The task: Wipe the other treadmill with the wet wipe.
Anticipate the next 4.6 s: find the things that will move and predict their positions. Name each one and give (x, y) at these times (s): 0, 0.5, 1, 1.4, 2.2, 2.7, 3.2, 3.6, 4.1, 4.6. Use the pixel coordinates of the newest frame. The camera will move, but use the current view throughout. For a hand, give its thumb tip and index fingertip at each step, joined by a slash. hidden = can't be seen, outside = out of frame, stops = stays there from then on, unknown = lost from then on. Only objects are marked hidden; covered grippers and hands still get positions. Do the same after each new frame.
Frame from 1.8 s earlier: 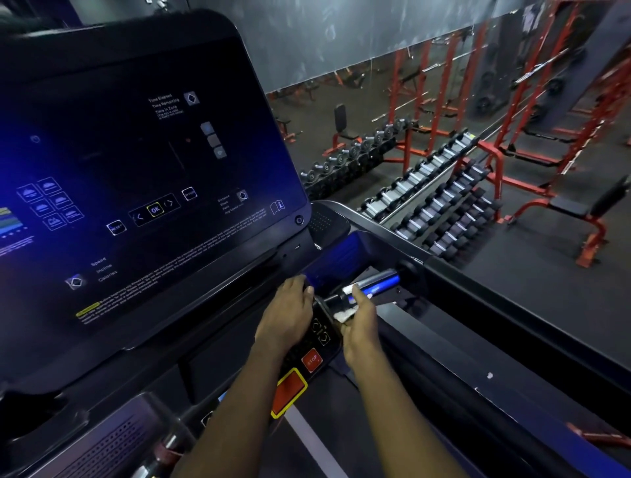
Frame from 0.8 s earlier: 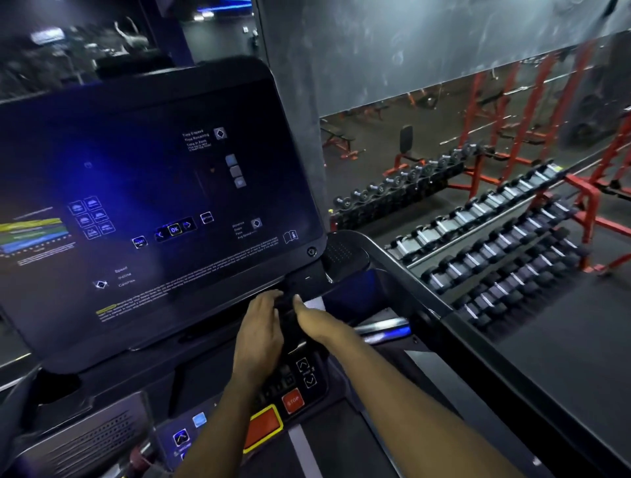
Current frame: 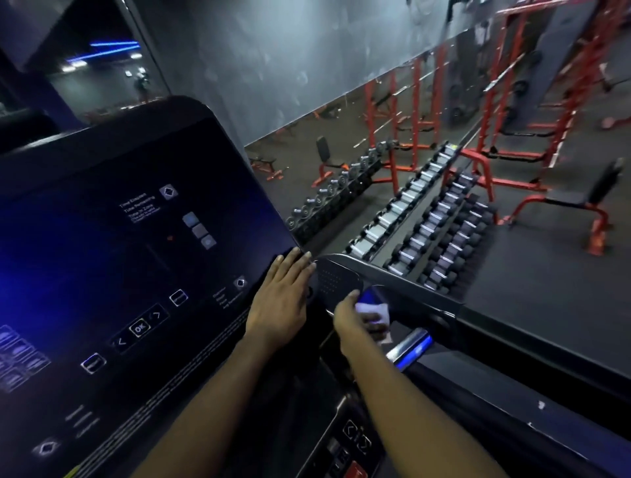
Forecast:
white wet wipe: (375, 317) (376, 295) (381, 289) (393, 310) (376, 281) (353, 272) (343, 273) (340, 275) (331, 268) (322, 264)
left hand: (300, 290)/(312, 261) (304, 293)/(312, 262) (306, 291)/(312, 260) (311, 292)/(312, 260) (310, 290)/(314, 253) (299, 227)/(294, 210) (301, 226)/(290, 217) (281, 220)/(266, 187) stops
right hand: (351, 288)/(370, 315) (347, 284)/(379, 290) (370, 311)/(376, 279) (385, 331)/(385, 303) (379, 300)/(374, 280) (342, 290)/(341, 268) (341, 293)/(333, 271) (345, 298)/(328, 275) (339, 281)/(322, 268) (326, 276)/(311, 264)

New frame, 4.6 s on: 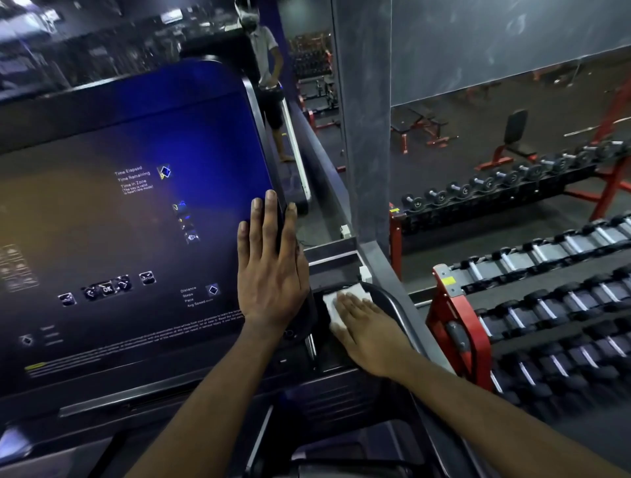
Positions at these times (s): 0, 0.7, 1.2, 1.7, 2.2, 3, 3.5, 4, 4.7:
white wet wipe: (346, 302) (356, 320) (345, 288) hidden hidden (356, 273) (368, 282) (381, 292) (381, 300)
right hand: (337, 321)/(338, 294) (344, 341)/(349, 311) (330, 305)/(336, 282) (305, 290)/(310, 288) (310, 288)/(314, 284) (355, 276)/(359, 279) (315, 287)/(323, 292) (379, 288)/(385, 289) (384, 318)/(382, 290)

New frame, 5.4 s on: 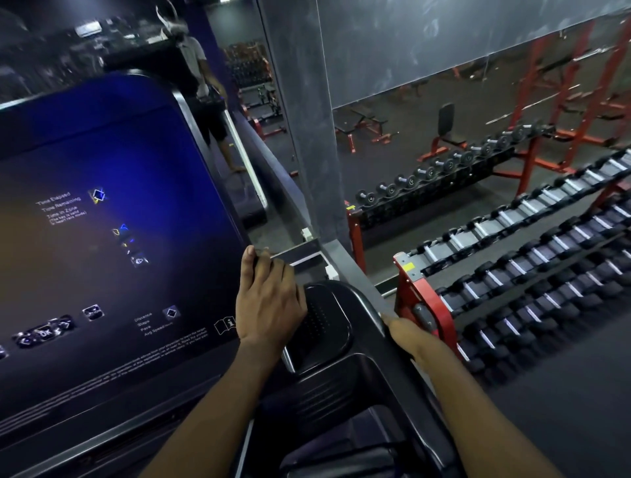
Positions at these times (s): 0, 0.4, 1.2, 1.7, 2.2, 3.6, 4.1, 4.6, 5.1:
white wet wipe: (383, 318) (358, 310) (390, 333) (400, 361) (413, 397) outside outside outside outside
left hand: (288, 281)/(277, 283) (287, 287)/(281, 288) (341, 359)/(344, 319) (340, 364)/(340, 321) (354, 395)/(360, 352) (393, 471)/(423, 417) outside/(428, 423) outside outside
right hand: (376, 310)/(379, 334) (365, 329)/(363, 297) (388, 331)/(385, 338) (416, 356)/(414, 366) (408, 428)/(417, 378) outside/(477, 467) outside outside outside

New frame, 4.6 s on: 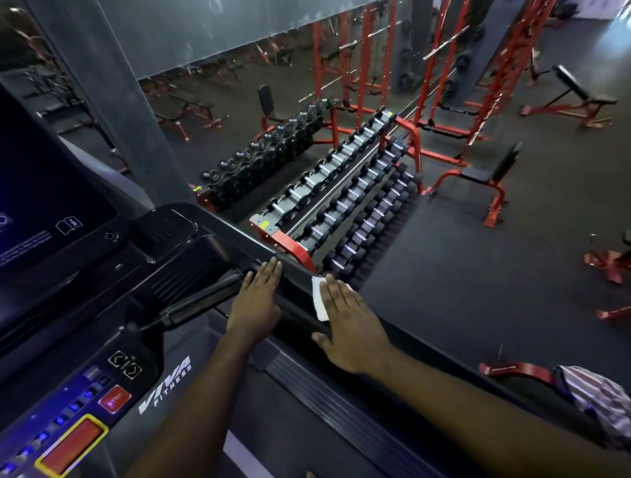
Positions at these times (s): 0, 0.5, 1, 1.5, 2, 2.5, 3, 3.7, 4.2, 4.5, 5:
white wet wipe: (322, 297) (365, 323) (400, 343) (483, 393) (514, 405) (488, 379) (465, 357) (426, 335) (407, 322) (380, 307) (331, 281)
left hand: (267, 298)/(275, 257) (298, 312)/(304, 267) (354, 324)/(345, 291) (393, 338)/(368, 308) (402, 340)/(368, 308) (404, 343)/(371, 310) (408, 344)/(373, 311) (379, 327)/(347, 303) (374, 329)/(348, 301) (343, 308)/(316, 284) (290, 287)/(275, 263)
right hand: (311, 332)/(325, 277) (356, 357)/(369, 300) (388, 382)/(403, 319) (466, 437)/(482, 366) (506, 428)/(513, 380) (518, 349)/(473, 366) (477, 322)/(439, 334) (428, 298)/(403, 305) (412, 287)/(383, 305) (381, 281)/(365, 299) (338, 253)/(325, 275)

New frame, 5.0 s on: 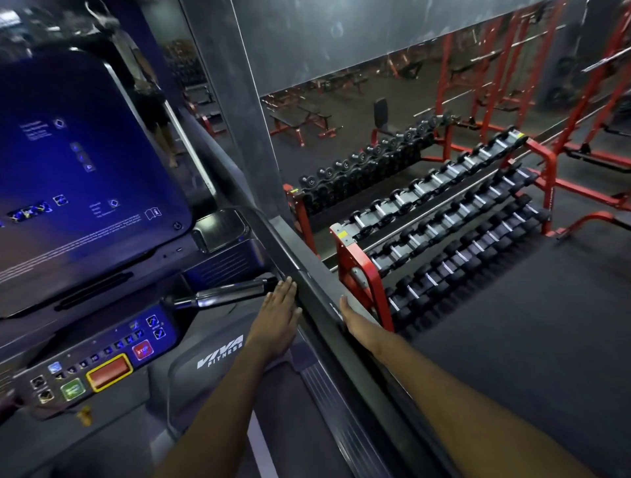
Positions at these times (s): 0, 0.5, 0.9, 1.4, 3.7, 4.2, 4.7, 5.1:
white wet wipe: (336, 311) (314, 282) (334, 299) (278, 311) hidden hidden (320, 362) (333, 383)
left hand: (297, 306)/(291, 279) (282, 301)/(286, 277) (286, 313)/(289, 298) (262, 318)/(263, 312) unknown
right hand: (344, 286)/(339, 304) (313, 270)/(313, 286) (335, 296)/(336, 289) (325, 303)/(325, 293) (336, 320)/(332, 313) (346, 331)/(339, 325) (341, 328)/(337, 319) (345, 337)/(344, 330)

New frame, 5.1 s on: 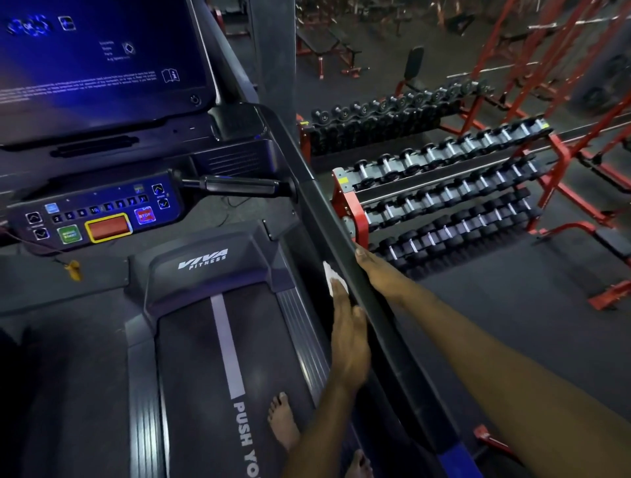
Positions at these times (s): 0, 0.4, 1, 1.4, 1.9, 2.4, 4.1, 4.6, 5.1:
white wet wipe: (334, 278) (347, 284) (358, 348) (373, 377) (387, 417) (431, 408) hidden hidden (331, 303)
left hand: (362, 304)/(339, 275) (375, 311)/(345, 280) (396, 375)/(363, 334) (422, 428)/(383, 368) (429, 461)/(396, 406) (427, 439)/(439, 414) (377, 346)/(412, 341) unknown
right hand: (352, 244)/(346, 244) (373, 282)/(363, 270) (395, 318)/(387, 304) (438, 352)/(419, 346) (486, 405)/(450, 398) (477, 473)/(477, 432) unknown

